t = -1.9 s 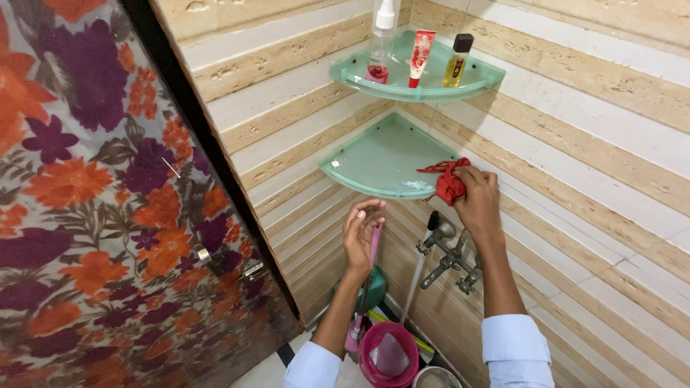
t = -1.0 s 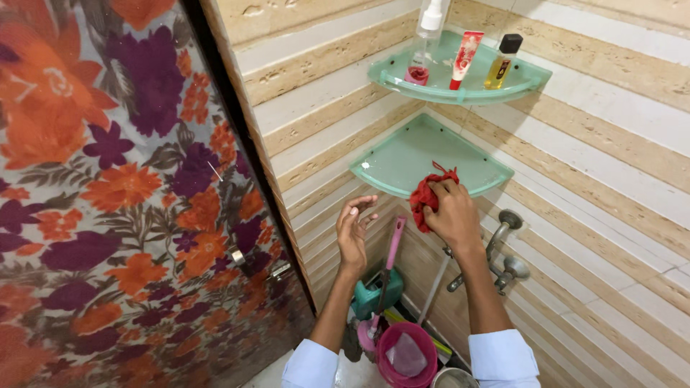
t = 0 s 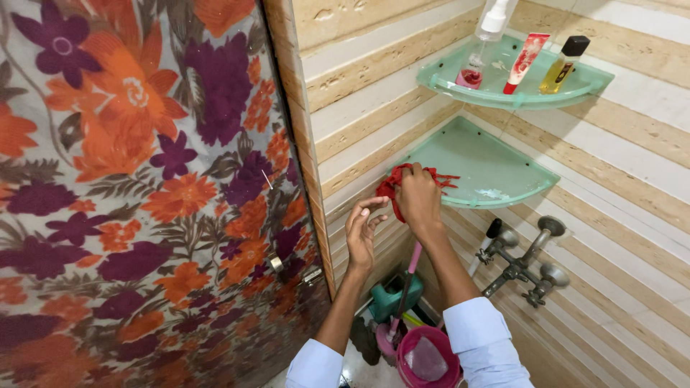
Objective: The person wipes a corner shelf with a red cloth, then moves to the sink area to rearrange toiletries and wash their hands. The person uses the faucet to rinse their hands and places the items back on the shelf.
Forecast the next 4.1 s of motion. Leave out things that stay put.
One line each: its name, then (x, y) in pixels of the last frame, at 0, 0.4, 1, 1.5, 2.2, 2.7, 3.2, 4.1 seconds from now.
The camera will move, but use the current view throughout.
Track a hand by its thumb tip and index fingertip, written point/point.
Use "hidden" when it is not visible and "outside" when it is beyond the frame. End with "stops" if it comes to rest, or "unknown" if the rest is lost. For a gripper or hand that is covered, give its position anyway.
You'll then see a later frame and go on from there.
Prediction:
red cloth: (397, 185) (393, 178) (411, 196) (454, 195) (476, 189) (429, 210) (415, 196) (372, 187)
left hand: (365, 211)/(379, 201) (366, 210)/(380, 201) (377, 214)/(390, 204) (398, 220)/(410, 210) (401, 226)/(412, 216) (391, 229)/(402, 216) (365, 219)/(378, 207) (340, 215)/(352, 203)
right hand: (400, 188)/(407, 177) (396, 192)/(399, 175) (423, 206)/(414, 186) (474, 209)/(461, 184) (486, 205)/(484, 184) (432, 223)/(437, 199) (423, 210)/(423, 186) (372, 198)/(374, 177)

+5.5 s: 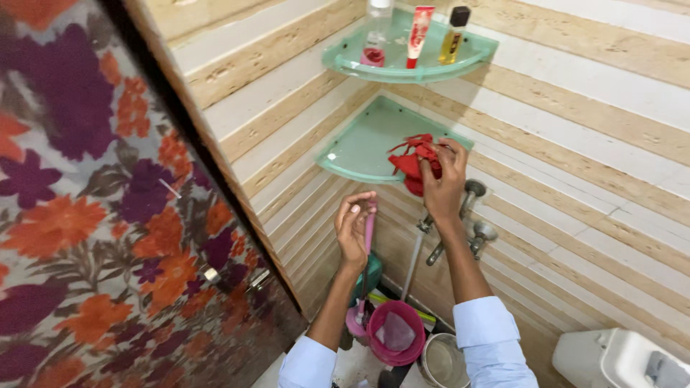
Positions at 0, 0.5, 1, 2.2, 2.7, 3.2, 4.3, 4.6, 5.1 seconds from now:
red cloth: (416, 163) (466, 156) (450, 156) (387, 167) (367, 171) (371, 183) (397, 180) (402, 180) (419, 170)
left hand: (355, 208)/(366, 195) (387, 206)/(396, 194) (387, 205)/(397, 193) (343, 215)/(353, 206) (338, 210)/(349, 200) (349, 209)/(360, 198) stops
right hand: (423, 160)/(430, 148) (472, 157)/(478, 143) (457, 159)/(465, 157) (373, 186)/(377, 168) (359, 186)/(365, 171) (367, 185)/(378, 174) (396, 164)/(406, 139) (402, 161)/(411, 137) (420, 154)/(440, 129)

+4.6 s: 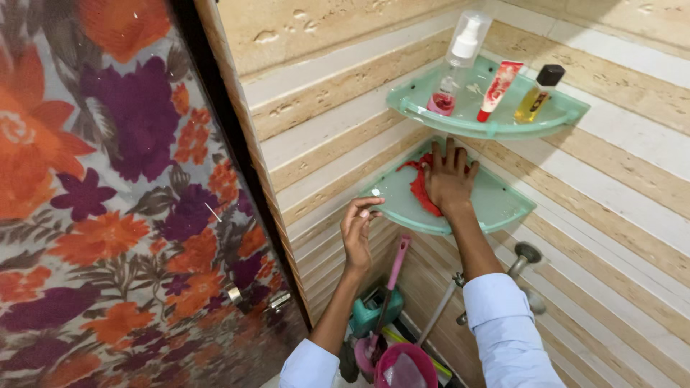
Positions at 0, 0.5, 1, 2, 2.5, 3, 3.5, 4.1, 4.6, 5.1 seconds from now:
red cloth: (423, 185) (440, 177) (442, 180) (389, 170) (433, 163) (452, 162) (457, 165) (451, 172) (424, 179) (426, 229)
left hand: (365, 213)/(376, 201) (368, 210)/(380, 198) (365, 210)/(376, 196) (368, 215)/(378, 204) (369, 219)/(380, 207) (362, 222)/(373, 211) (363, 221)/(375, 210) (360, 224)/(371, 212) (358, 229)/(369, 219) (358, 242)/(368, 233)
right hand: (425, 166)/(437, 142) (443, 161)/(467, 138) (441, 179)/(455, 150) (396, 185)/(384, 172) (445, 168)/(448, 143) (465, 163)/(470, 148) (473, 171)/(476, 154) (467, 181)/(472, 171) (429, 191)/(439, 177) (442, 230)/(449, 213)

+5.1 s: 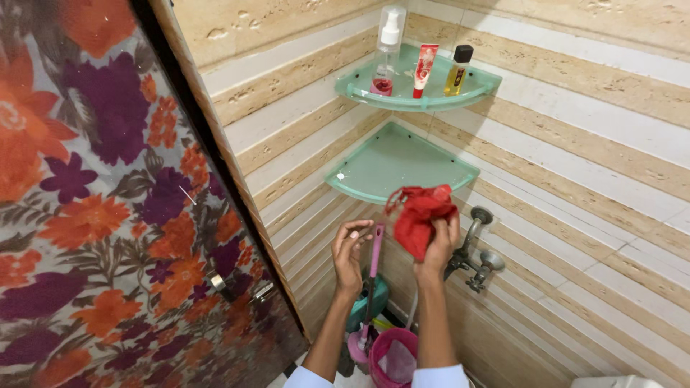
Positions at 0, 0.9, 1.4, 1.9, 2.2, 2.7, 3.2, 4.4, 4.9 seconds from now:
red cloth: (420, 218) (459, 253) (519, 265) (606, 339) outside outside outside outside outside
left hand: (355, 232)/(365, 224) (401, 243)/(411, 234) (448, 242)/(461, 235) (519, 261)/(537, 258) (564, 297)/(589, 302) outside outside outside outside
right hand: (436, 217)/(442, 202) (483, 250)/(477, 230) (558, 266)/(543, 242) (634, 340)/(650, 334) outside outside outside outside outside

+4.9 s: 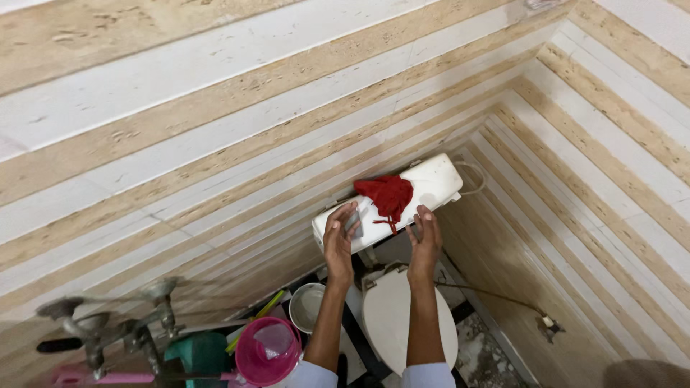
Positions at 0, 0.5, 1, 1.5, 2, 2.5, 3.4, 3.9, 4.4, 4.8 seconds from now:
left hand: (336, 222)/(348, 205) (322, 248)/(329, 223) (157, 380)/(159, 339) outside outside outside unknown
right hand: (428, 215)/(423, 207) (421, 230)/(407, 212) (270, 291)/(248, 270) outside outside outside outside unknown

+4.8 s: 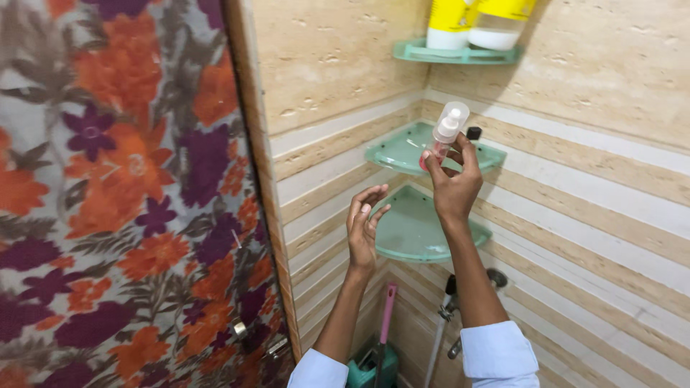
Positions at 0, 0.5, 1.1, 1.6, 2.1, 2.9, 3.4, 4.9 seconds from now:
clear spray bottle with pink base: (444, 135) (439, 180) (407, 212) (412, 208) (436, 224) stops
red and white toothpaste tube: (435, 148) (435, 148) (435, 148) (435, 148) (435, 148) (435, 148) (405, 161) (384, 235)
left hand: (366, 207)/(377, 188) (361, 224)/(371, 208) (351, 243)/(358, 229) (349, 244)/(357, 230) (355, 237)/(364, 222) (354, 206)/(362, 185) (342, 218)/(350, 198) (337, 259)/(346, 244)
right hand: (425, 155)/(452, 132) (424, 198)/(443, 182) (396, 227)/(410, 210) (397, 227)/(412, 212) (418, 217)/(439, 204) (416, 169)/(425, 152) (409, 164)/(409, 161) (391, 239)/(390, 230)

